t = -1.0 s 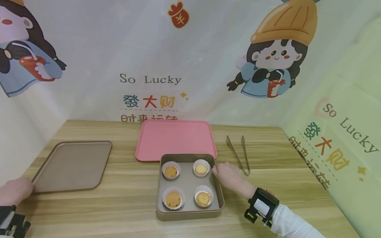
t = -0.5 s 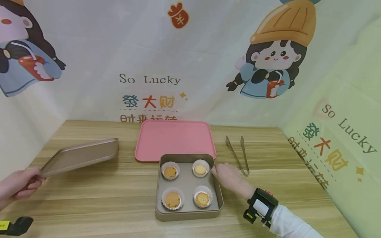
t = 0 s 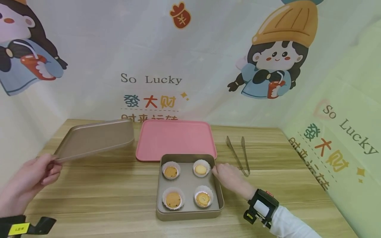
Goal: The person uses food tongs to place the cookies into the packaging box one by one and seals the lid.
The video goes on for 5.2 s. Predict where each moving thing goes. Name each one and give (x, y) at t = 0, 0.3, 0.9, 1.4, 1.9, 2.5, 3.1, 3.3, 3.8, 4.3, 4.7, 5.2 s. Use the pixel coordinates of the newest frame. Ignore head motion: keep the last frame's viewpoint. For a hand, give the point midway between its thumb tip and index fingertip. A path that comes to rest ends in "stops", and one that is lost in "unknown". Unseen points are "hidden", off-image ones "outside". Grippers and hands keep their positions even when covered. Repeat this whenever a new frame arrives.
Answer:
square metal tin lid: (95, 140) (130, 132) (180, 138) (188, 141) (190, 142) (189, 138) (184, 136) (186, 139) (185, 151) (188, 160) (188, 173) (189, 180)
left hand: (67, 157) (101, 149) (147, 153) (154, 157) (156, 146) (159, 135) (156, 129) (158, 132) (161, 143) (162, 152) (161, 164) (163, 172)
right hand: (210, 168) (211, 168) (211, 166) (208, 137) (209, 138) (214, 137) (208, 133) (207, 135) (203, 142) (204, 150) (203, 160) (204, 164)

